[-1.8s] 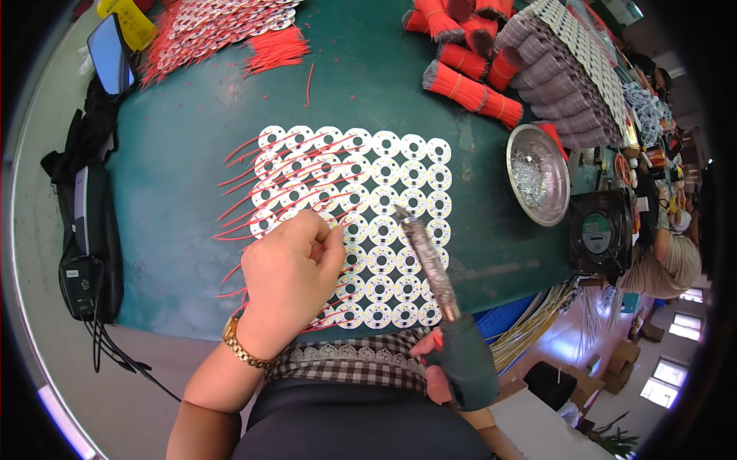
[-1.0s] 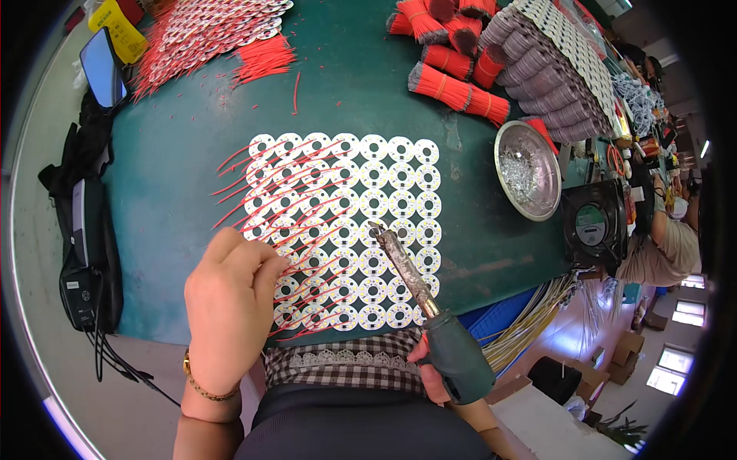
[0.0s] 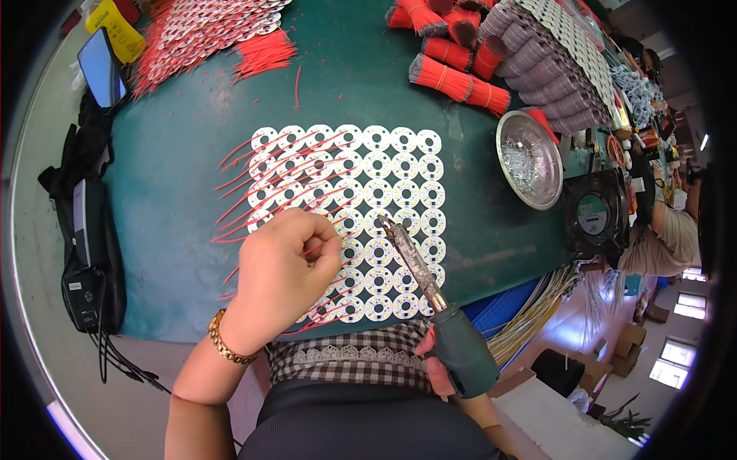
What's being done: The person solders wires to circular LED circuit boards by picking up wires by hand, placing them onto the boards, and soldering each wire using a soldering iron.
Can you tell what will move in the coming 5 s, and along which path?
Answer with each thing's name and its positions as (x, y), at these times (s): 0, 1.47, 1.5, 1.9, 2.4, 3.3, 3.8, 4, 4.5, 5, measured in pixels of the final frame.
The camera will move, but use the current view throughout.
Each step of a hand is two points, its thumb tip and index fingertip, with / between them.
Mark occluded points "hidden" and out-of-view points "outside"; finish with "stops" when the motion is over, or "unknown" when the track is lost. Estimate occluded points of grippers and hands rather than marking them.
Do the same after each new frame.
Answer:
dark green soldering gun: (446, 315) (426, 319) (425, 318) (439, 318) (435, 317) (474, 309) (511, 261) (508, 246) (510, 219) (500, 203)
panel of round white LED boards: (346, 224) (346, 224) (346, 224) (346, 224) (346, 224) (346, 224) (329, 250) (329, 243) stops
single red wire: (297, 86) (297, 86) (297, 86) (297, 86) (297, 86) (297, 86) (297, 86) (297, 86) (283, 86) (269, 87)
few red wires: (320, 245) (335, 245) (335, 245) (339, 244) (345, 237) (348, 234) hidden hidden hidden hidden
left hand: (329, 242)/(326, 243) (336, 241)/(331, 244) (336, 241)/(332, 244) (339, 242)/(335, 244) (338, 238)/(334, 243) (335, 249)/(327, 245) (339, 300)/(343, 229) (298, 105)/(285, 98) (267, 77)/(265, 75) (277, 81)/(274, 81)
right hand: (427, 349)/(424, 337) (405, 371)/(411, 341) (405, 371)/(411, 341) (409, 366)/(420, 333) (410, 364)/(418, 331) (440, 360)/(449, 314) (499, 318)/(476, 272) (497, 306)/(475, 265) (507, 277)/(484, 240) (498, 261)/(474, 225)

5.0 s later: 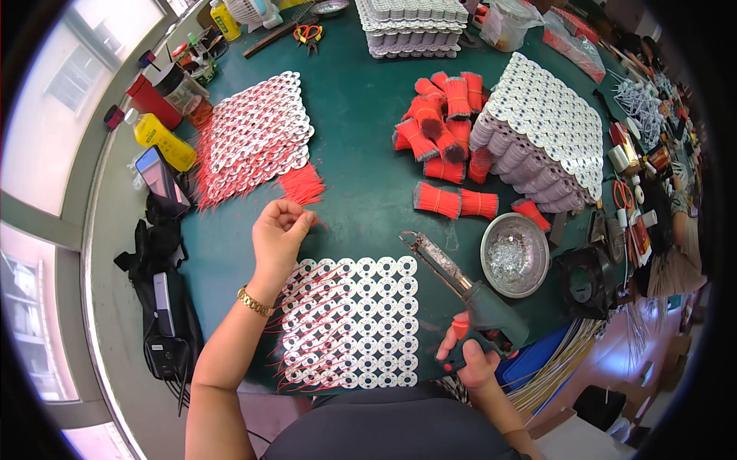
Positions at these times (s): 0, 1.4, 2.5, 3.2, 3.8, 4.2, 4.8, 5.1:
dark green soldering gun: (476, 299) (463, 305) (459, 295) (440, 317) (445, 316) (469, 308) (460, 303) (456, 320)
small bunch of red wires: hidden (300, 209) (338, 250) (350, 274) stops
left hand: (307, 211)/(305, 212) (293, 216)/(295, 212) (336, 252)/(336, 254) (352, 273)/(346, 275) (353, 275)/(347, 278) (352, 273)/(345, 276) (364, 270)/(357, 269) (364, 270)/(358, 273)
right hand: (466, 345)/(458, 315) (451, 349)/(450, 317) (450, 339)/(446, 310) (437, 355)/(440, 349) (440, 355)/(441, 349) (449, 362)/(444, 344) (446, 355)/(447, 321) (451, 361)/(448, 343)

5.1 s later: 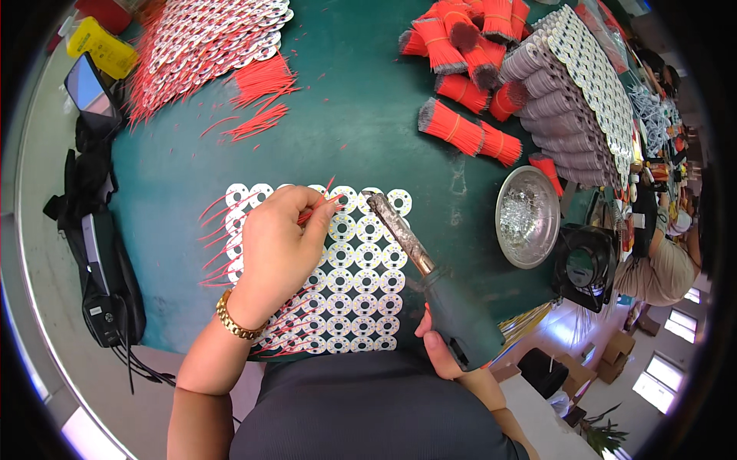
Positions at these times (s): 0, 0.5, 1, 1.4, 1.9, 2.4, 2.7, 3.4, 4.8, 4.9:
dark green soldering gun: (435, 283) (431, 286) (425, 286) (452, 293) (453, 293) (415, 296) (417, 298) (428, 296) (422, 296) (415, 295)
small bunch of red wires: (313, 210) (319, 211) (320, 210) (320, 210) (286, 223) (311, 224) (311, 223) (312, 223) (332, 242) (331, 242)
left hand: (326, 206)/(317, 209) (333, 206)/(322, 209) (334, 205)/(323, 208) (335, 204)/(324, 207) (304, 217)/(294, 217) (326, 221)/(317, 224) (324, 218)/(315, 219) (322, 219)/(315, 220) (322, 242)/(311, 253) (317, 244)/(309, 253)
right hand: (423, 332)/(422, 310) (420, 332)/(421, 329) (416, 331)/(417, 320) (429, 334)/(431, 310) (428, 342)/(436, 310) (402, 349)/(406, 322) (403, 348)/(407, 322) (414, 338)/(414, 330) (408, 343)/(411, 324) (407, 342)/(409, 322)

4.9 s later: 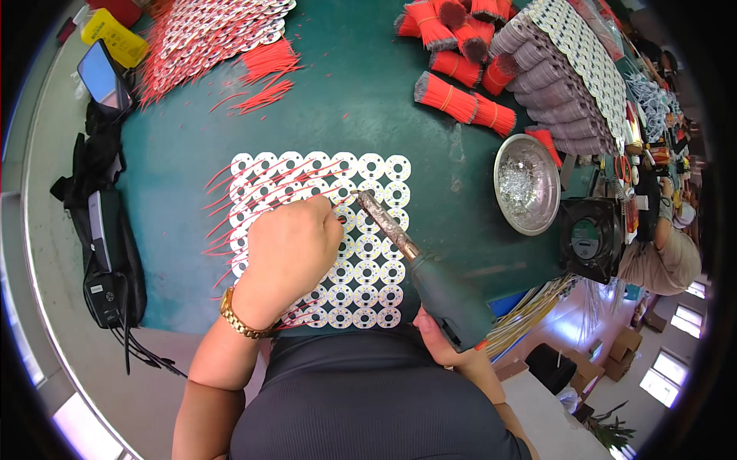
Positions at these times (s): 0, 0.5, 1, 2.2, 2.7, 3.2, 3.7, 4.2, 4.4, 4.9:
dark green soldering gun: (424, 269) (427, 272) (456, 292) (410, 293) (422, 296) (438, 294) (426, 302) (423, 303) (424, 303) (456, 307)
small bunch of red wires: (339, 214) (337, 208) (292, 205) (313, 230) (313, 231) (300, 232) (316, 239) stops
left hand: (325, 215)/(317, 225) (324, 215)/(316, 225) (285, 204)/(285, 210) (312, 226)/(309, 229) (313, 225)/(310, 231) (312, 219)/(307, 223) (323, 235)/(318, 239) stops
right hand: (416, 319)/(418, 297) (418, 322)/(417, 303) (429, 338)/(435, 314) (404, 332)/(404, 311) (409, 330)/(409, 325) (415, 334)/(418, 305) (413, 336)/(414, 320) (410, 335)/(412, 332) (412, 334)/(413, 331) (427, 342)/(429, 310)

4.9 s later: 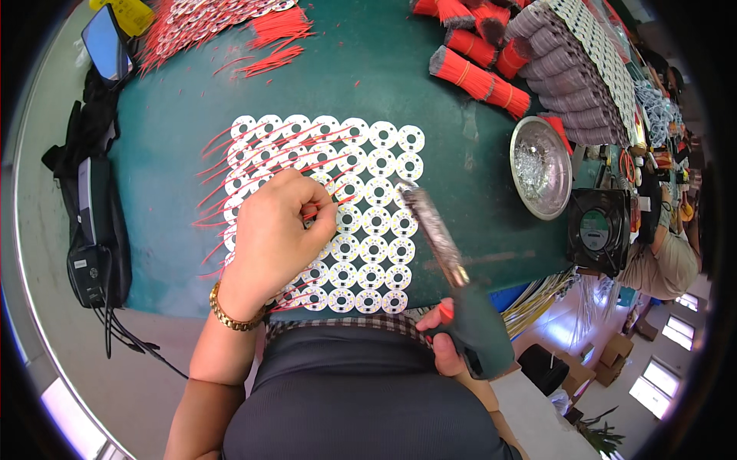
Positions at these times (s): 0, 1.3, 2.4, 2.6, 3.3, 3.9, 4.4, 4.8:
dark green soldering gun: (464, 294) (424, 305) (425, 292) (434, 297) (438, 301) (424, 305) (440, 302) (432, 300)
small bunch of red wires: (317, 212) (314, 237) (336, 213) (336, 216) (333, 233) (330, 235) hidden hidden
left hand: (323, 210)/(318, 210) (321, 226)/(315, 233) (330, 218)/(340, 211) (333, 221)/(337, 212) (339, 225)/(334, 230) (338, 225)/(333, 228) (338, 225)/(336, 230) (234, 57)/(227, 58)
right hand: (432, 332)/(436, 298) (411, 333)/(414, 326) (415, 315)/(414, 304) (416, 322)/(417, 304) (418, 334)/(423, 306) (422, 335)/(417, 323) (420, 333)/(424, 312) (421, 327)/(421, 316)

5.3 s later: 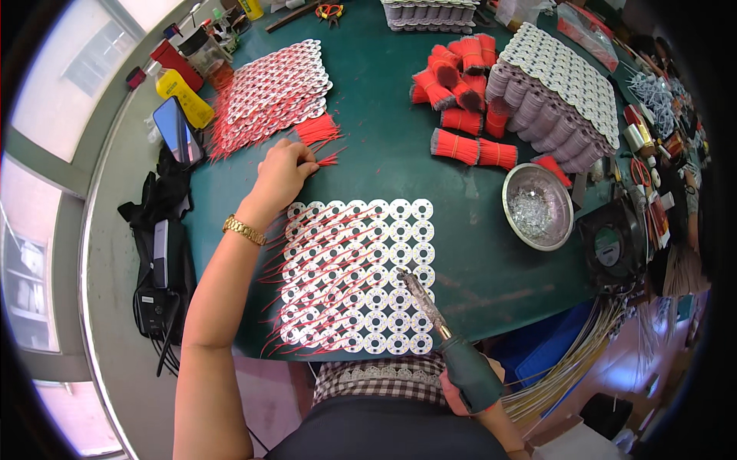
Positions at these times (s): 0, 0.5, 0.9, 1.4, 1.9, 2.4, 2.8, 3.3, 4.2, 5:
dark green soldering gun: (453, 346) (462, 340) (458, 344) (464, 358) (445, 359) (454, 359) (445, 362) (461, 368) (474, 371) (486, 373)
small bunch of red wires: (321, 162) (311, 157) (342, 222) (363, 297) (363, 297) (365, 302) (365, 303) (366, 301) (376, 309) (375, 310)
left hand: (312, 167)/(305, 164) (306, 156)/(306, 155) (324, 238)/(326, 236) (356, 303)/(352, 310) (355, 305)/(351, 309) (356, 307)/(352, 312) (356, 308)/(349, 313) (356, 306)/(352, 313) (364, 313)/(355, 316) (365, 310)/(353, 315)
right hand: (444, 372)/(446, 361) (449, 372)/(453, 361) (445, 372)/(447, 360) (448, 381)/(447, 358) (432, 397)/(434, 378) (444, 385)/(442, 380) (430, 398)/(437, 377) (435, 397)/(447, 377) (459, 397)/(457, 388) (462, 396)/(466, 382)

